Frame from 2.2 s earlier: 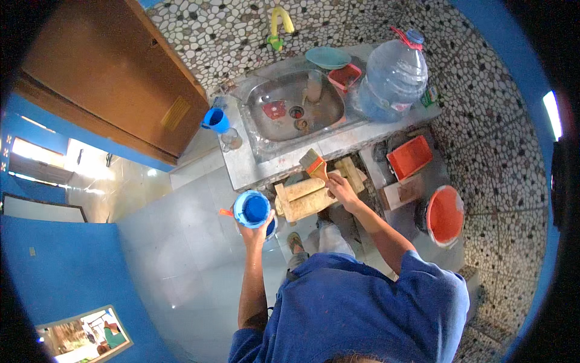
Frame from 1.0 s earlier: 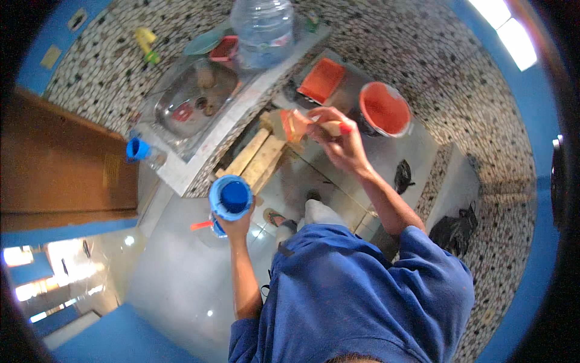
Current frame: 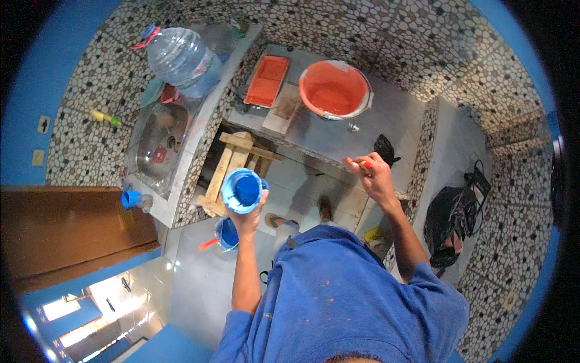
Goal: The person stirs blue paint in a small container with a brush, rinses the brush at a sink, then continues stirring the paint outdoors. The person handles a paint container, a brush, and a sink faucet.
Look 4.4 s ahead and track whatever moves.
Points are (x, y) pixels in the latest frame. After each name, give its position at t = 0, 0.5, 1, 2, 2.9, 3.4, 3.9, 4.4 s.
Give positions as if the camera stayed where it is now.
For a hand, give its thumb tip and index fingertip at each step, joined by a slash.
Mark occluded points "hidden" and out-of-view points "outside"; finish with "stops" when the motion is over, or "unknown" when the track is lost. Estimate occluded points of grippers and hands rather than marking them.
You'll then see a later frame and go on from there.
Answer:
small blue paint container: (242, 191) (276, 184) (284, 189) (280, 190) (272, 194) (280, 192) (270, 196) (267, 193)
paintbrush with red-tipped wooden handle: (360, 167) (353, 134) (297, 174) (276, 193) (264, 191) (271, 189) (268, 202) (263, 200)
left hand: (268, 192)/(239, 177) (303, 187)/(265, 169) (315, 194)/(271, 171) (309, 195)/(266, 172) (300, 197)/(257, 178) (305, 197)/(262, 178) (299, 199)/(256, 180) (295, 195)/(253, 178)
right hand: (353, 166)/(355, 161) (370, 123)/(367, 123) (296, 165)/(300, 157) (283, 197)/(277, 193) (263, 203)/(265, 187) (270, 203)/(271, 187) (272, 205)/(268, 202) (266, 205)/(258, 202)

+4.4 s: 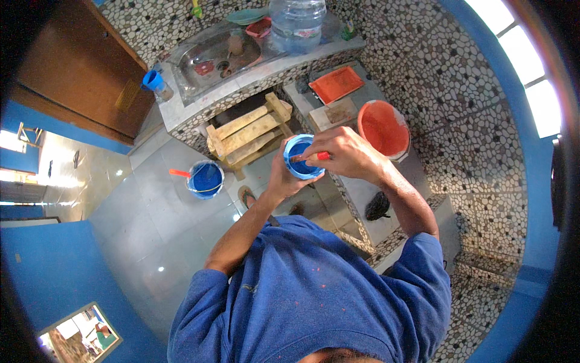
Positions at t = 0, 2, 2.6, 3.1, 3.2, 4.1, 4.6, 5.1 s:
small blue paint container: (303, 158) (300, 155) (302, 143) (305, 147) (304, 146) (294, 146) (290, 144) (294, 154)
paintbrush with red-tipped wooden handle: (310, 157) (318, 148) (312, 145) (305, 137) (304, 136) (308, 140) (302, 157) (307, 149)
left hand: (324, 176)/(302, 138) (321, 170)/(297, 138) (321, 161)/(297, 127) (320, 163)/(294, 130) (318, 162)/(293, 130) (318, 161)/(289, 130) (311, 159)/(281, 130) (312, 170)/(284, 137)
right hand: (311, 162)/(304, 156) (310, 154)/(311, 143) (311, 150)/(306, 142) (299, 143)/(304, 134) (299, 142)/(302, 134) (304, 146)/(307, 138) (301, 162)/(299, 155) (303, 155)/(306, 148)

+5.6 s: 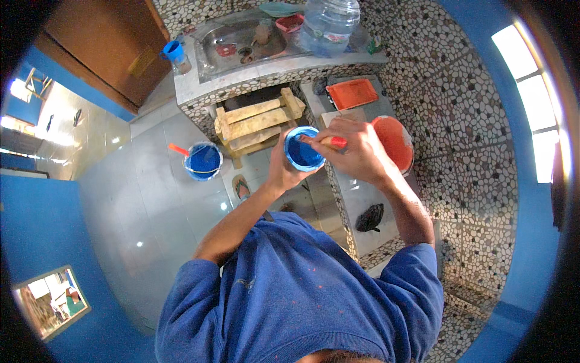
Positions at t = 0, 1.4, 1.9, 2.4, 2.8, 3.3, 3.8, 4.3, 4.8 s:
paintbrush with red-tipped wooden handle: (320, 142) (328, 128) (324, 138) (317, 158) (336, 133) (314, 140) (325, 133) (342, 128) (353, 120)
right hand: (317, 147)/(318, 139) (323, 126)/(326, 122) (319, 143)/(323, 135) (318, 166)/(306, 154) (328, 135)/(335, 133) (311, 148)/(312, 138) (319, 135)/(320, 131) (333, 132)/(340, 123) (355, 119)/(360, 111)

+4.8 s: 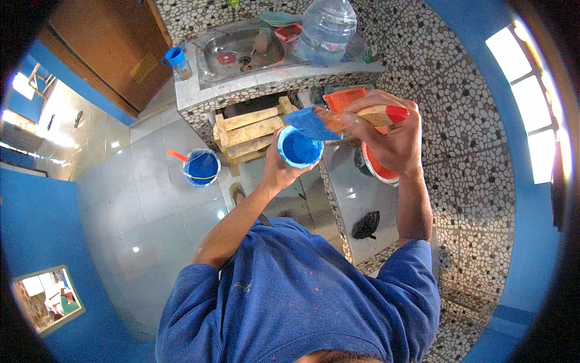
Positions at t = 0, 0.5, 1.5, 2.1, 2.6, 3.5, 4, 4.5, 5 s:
small blue paint container: (300, 147) (290, 140) (242, 81) (249, 61) (240, 65) (223, 72) (218, 70) (212, 70) (210, 73)
paintbrush with red-tipped wooden handle: (343, 121) (321, 126) (247, 45) (252, 31) (241, 59) (221, 68) (213, 67) (205, 67) (202, 69)
paintbrush with orange ferrule and red tip: hidden hidden hidden (279, 12) (279, 12) (293, 40) (258, 39) (232, 17) (242, 39)
left hand: (317, 164)/(295, 128) (310, 157)/(288, 123) (257, 87)/(236, 71) (267, 69)/(238, 51) (258, 70)/(229, 57) (242, 69)/(208, 70) (242, 72)/(202, 66) (236, 65)/(193, 70) (236, 71)/(189, 72)
right hand: (345, 120)/(349, 112) (316, 128)/(321, 121) (241, 48)/(248, 47) (251, 30)/(252, 28) (260, 25)/(263, 32) (289, 47)/(293, 46) (258, 38)/(258, 38) (236, 10)/(233, 11) (241, 35)/(240, 37)

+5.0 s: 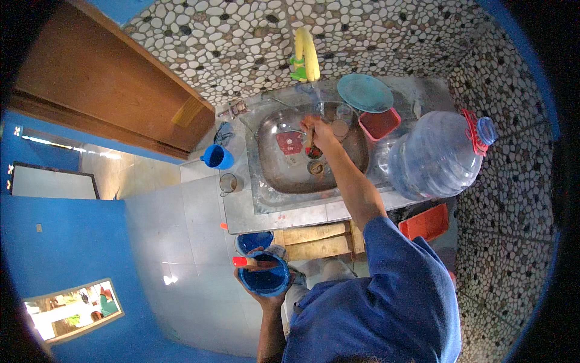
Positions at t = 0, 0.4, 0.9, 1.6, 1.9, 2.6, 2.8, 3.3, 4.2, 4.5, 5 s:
small blue paint container: (265, 274) (264, 281) (262, 287) (260, 284) (260, 281) (262, 283) (263, 284) (262, 281) (264, 282) stops
paintbrush with red-tipped wooden handle: (254, 263) (254, 270) (250, 277) (250, 274) (250, 271) (252, 272) (252, 274) (251, 270) (252, 273) stops
paintbrush with orange ferrule and red tip: (310, 133) (315, 145) (308, 153) (316, 156) (316, 158) (311, 154) (302, 157) (302, 149) (298, 138) (307, 139) (316, 139)
left hand: (297, 276)/(237, 258) (294, 281)/(240, 267) (291, 285)/(238, 273) (293, 283)/(237, 268) (294, 281)/(236, 264) (293, 282)/(235, 267) (294, 282)/(237, 267) (295, 279)/(237, 263) (297, 281)/(239, 265) stops
right hand: (309, 114)/(307, 116) (314, 121)/(311, 126) (307, 127)/(304, 133) (310, 127)/(308, 130) (314, 122)/(311, 130) (314, 129)/(313, 135) (308, 133)/(307, 138) (309, 133)/(311, 131) (306, 134)/(309, 132) (308, 134)/(309, 131) (314, 130)/(308, 134)

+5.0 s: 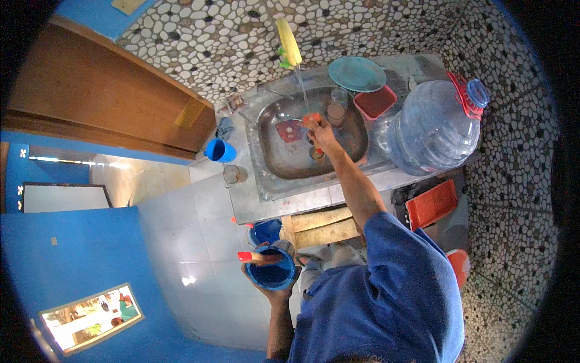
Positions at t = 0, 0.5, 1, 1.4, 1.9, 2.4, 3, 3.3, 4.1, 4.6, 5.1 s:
paintbrush with orange ferrule and red tip: (313, 123) (314, 128) (312, 127) (313, 132) (315, 131) (313, 142) (317, 148) (314, 140) (303, 134) (308, 139) (312, 140)
right hand: (312, 115)/(307, 120) (309, 118)/(307, 122) (305, 122)/(304, 129) (312, 113)/(305, 126) (307, 124)/(313, 118) (309, 128)/(307, 126) (301, 117)/(304, 124) (307, 111)/(306, 118) (307, 114)/(301, 116) (309, 108)/(311, 113) (309, 109)/(307, 115)

